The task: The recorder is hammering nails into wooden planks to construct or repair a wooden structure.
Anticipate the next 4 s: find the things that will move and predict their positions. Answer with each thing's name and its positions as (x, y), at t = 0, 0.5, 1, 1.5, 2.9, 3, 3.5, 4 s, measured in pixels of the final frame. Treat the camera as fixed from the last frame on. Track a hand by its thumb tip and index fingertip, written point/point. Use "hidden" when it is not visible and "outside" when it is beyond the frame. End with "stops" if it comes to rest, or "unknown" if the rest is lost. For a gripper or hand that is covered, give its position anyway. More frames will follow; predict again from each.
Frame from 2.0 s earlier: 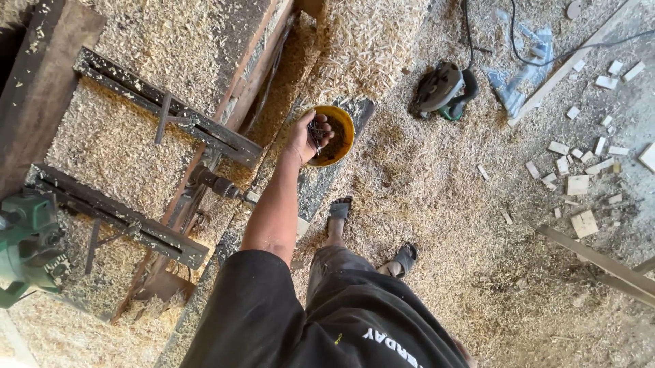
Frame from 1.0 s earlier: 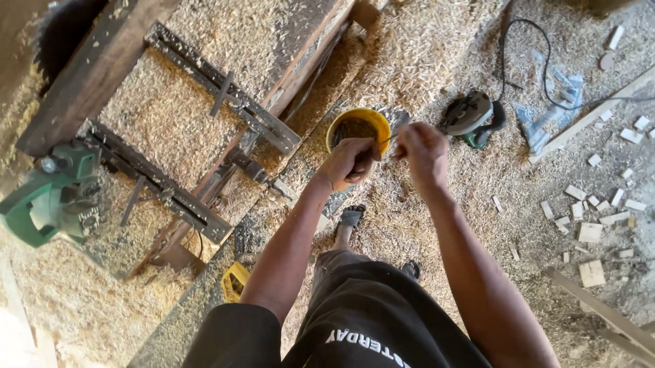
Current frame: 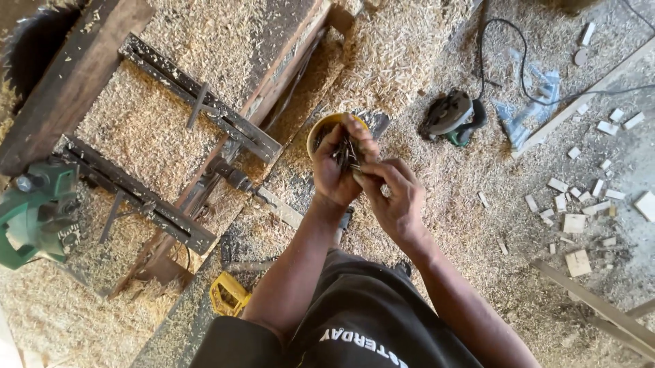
handful of nails: (347, 153) (359, 168) (357, 191) (307, 185) (317, 205) (323, 204) (407, 232) (437, 238)
left hand: (338, 122)/(346, 123) (346, 130)/(385, 108) (349, 157)/(381, 149) (297, 161)/(322, 138) (309, 172)/(338, 155) (310, 177)/(349, 157) (415, 196)/(465, 186) (445, 203)/(493, 201)
right hand: (360, 175)/(366, 170) (378, 182)/(381, 176) (351, 188)/(349, 180) (369, 149)/(371, 150) (377, 153)/(374, 147) (385, 176)/(385, 172) (421, 238)/(426, 227) (456, 246)/(466, 249)

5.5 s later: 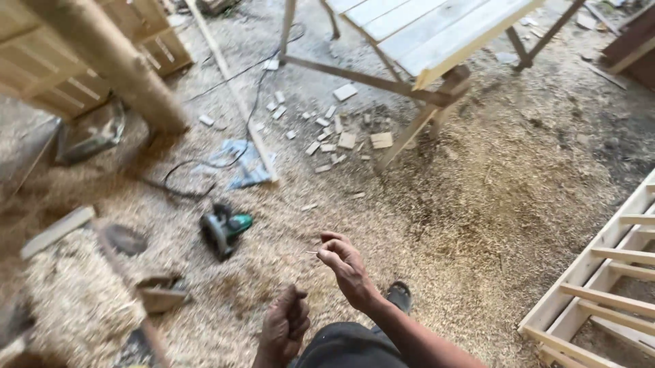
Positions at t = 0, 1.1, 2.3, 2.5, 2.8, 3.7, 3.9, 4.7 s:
single steel nail: (313, 252) (562, 128) outside outside outside outside stops
left hand: (282, 286)/(294, 299) (563, 119)/(560, 125) outside outside outside outside stops
right hand: (322, 253)/(319, 261) (560, 151)/(554, 153) outside outside outside outside outside outside

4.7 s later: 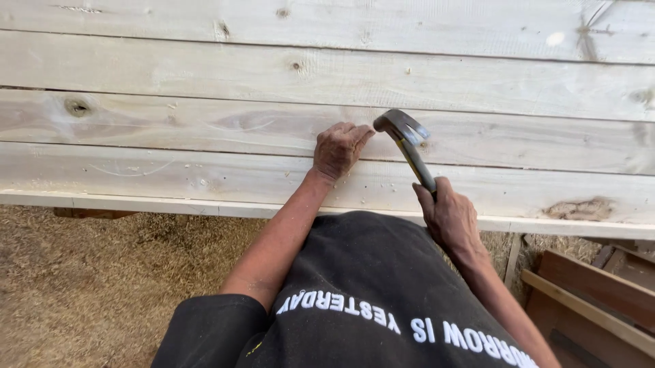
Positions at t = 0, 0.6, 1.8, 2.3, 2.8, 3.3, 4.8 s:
handful of nails: hidden (385, 185) hidden (338, 180) (384, 229) hidden hidden
yellow and gray claw hammer: (422, 174) (420, 175) (424, 162) (460, 179) (477, 168) (494, 156) (456, 143)
single steel nail: (372, 132) hidden hidden hidden hidden (379, 120) (379, 120)
single steel nail: hidden hidden hidden hidden (410, 223) (315, 115) (390, 56)
left hand: (371, 136)/(367, 131) (390, 162)/(398, 184) (402, 178)/(404, 187) (362, 158)/(372, 154) (402, 210)/(407, 216) (323, 128)/(332, 122) (389, 55)/(388, 51)
right hand: (420, 192)/(431, 200) (408, 199)/(419, 196) (427, 187)/(433, 182) (459, 194)/(468, 173) (525, 235)/(526, 223) (488, 173)/(491, 168) (444, 154)/(447, 155)

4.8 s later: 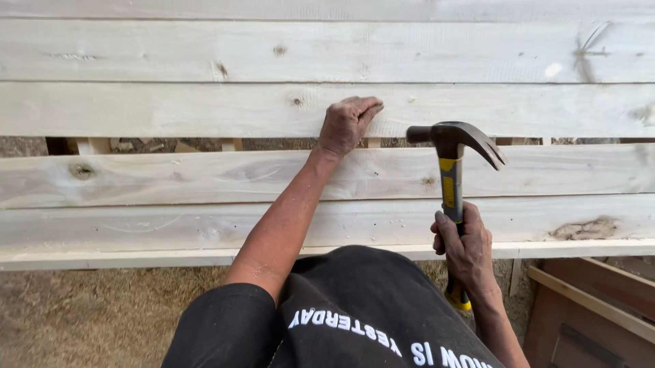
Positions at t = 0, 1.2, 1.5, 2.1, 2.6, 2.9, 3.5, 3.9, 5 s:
yellow and gray claw hammer: (452, 199) (482, 193) (488, 237) (465, 182) (465, 182) (465, 182) (462, 211) (466, 250) (449, 234)
long pale wooden plank: (374, 109) (374, 109) (402, 112) (381, 96) (373, 108) (380, 106) (379, 116) stops
left hand: (381, 107)/(380, 102) (348, 98)/(351, 99) (294, 82)/(295, 73) (259, 99)/(271, 74) (258, 109)/(268, 84) (260, 108)/(267, 92) (338, 180)/(338, 161) (338, 174)/(333, 137) (339, 174)/(339, 140)
right hand: (441, 212)/(444, 209) (458, 202)/(464, 210) (486, 193)/(487, 194) (408, 129)/(428, 76) (402, 137)/(424, 86) (409, 138)/(428, 92) (449, 240)/(470, 240) (462, 248)/(477, 242) (431, 242)/(447, 228)

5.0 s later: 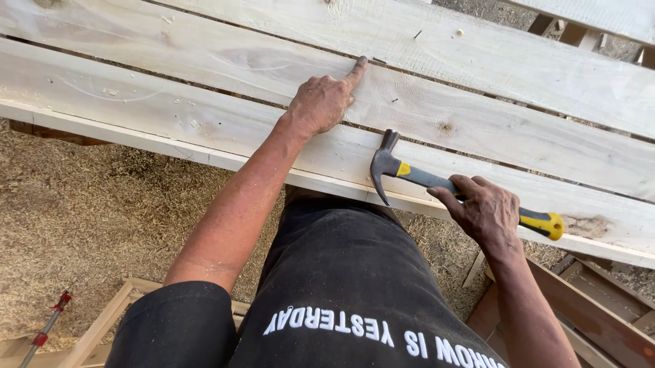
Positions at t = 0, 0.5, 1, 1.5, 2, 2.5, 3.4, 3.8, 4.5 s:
yellow and gray claw hammer: (455, 190) (453, 189) (513, 160) (457, 185) (464, 189) (452, 186) (518, 130) (519, 99) (505, 104)
right hand: (432, 197)/(451, 188) (441, 194)/(454, 189) (479, 189)/(481, 177) (457, 201)/(473, 188) (468, 201)/(477, 191) (457, 197)/(470, 184) (536, 132)/(520, 130) (537, 92)/(528, 96) (515, 126)/(516, 111)

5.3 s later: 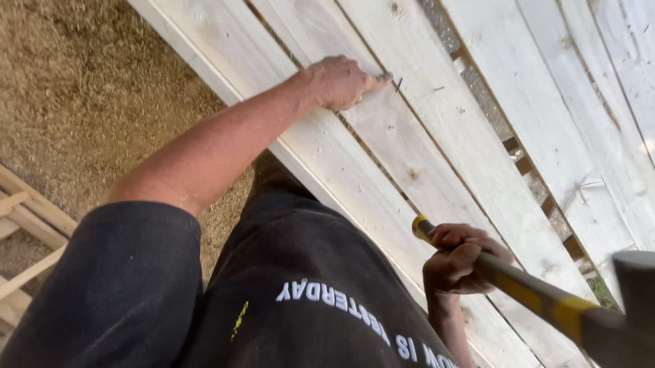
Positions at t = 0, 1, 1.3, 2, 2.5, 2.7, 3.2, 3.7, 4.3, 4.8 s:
handful of nails: hidden hidden hidden (323, 43) hidden hidden hidden hidden (333, 55) hidden
yellow and gray claw hammer: (522, 289) (404, 197) (387, 202) (394, 215) (413, 141) (415, 167) (421, 229) (422, 227) (420, 225) (412, 221)
long pale wooden plank: (437, 89) (437, 89) (437, 89) (437, 89) (368, 12) (424, 110) (410, 112) (436, 89) (445, 82) (445, 82)
left hand: (357, 99)/(387, 78) (376, 69)/(380, 68) (394, 97)/(393, 94) (354, 27)/(364, 27) outside (437, 60)/(427, 62) (433, 86)/(423, 78) (429, 67)/(436, 57) (328, 28)/(348, 30) (301, 66)/(300, 83)
right hand: (442, 225)/(442, 228) (390, 211)/(392, 225) (374, 215)/(373, 230) (382, 228)/(383, 235) (397, 132)/(407, 116) unknown

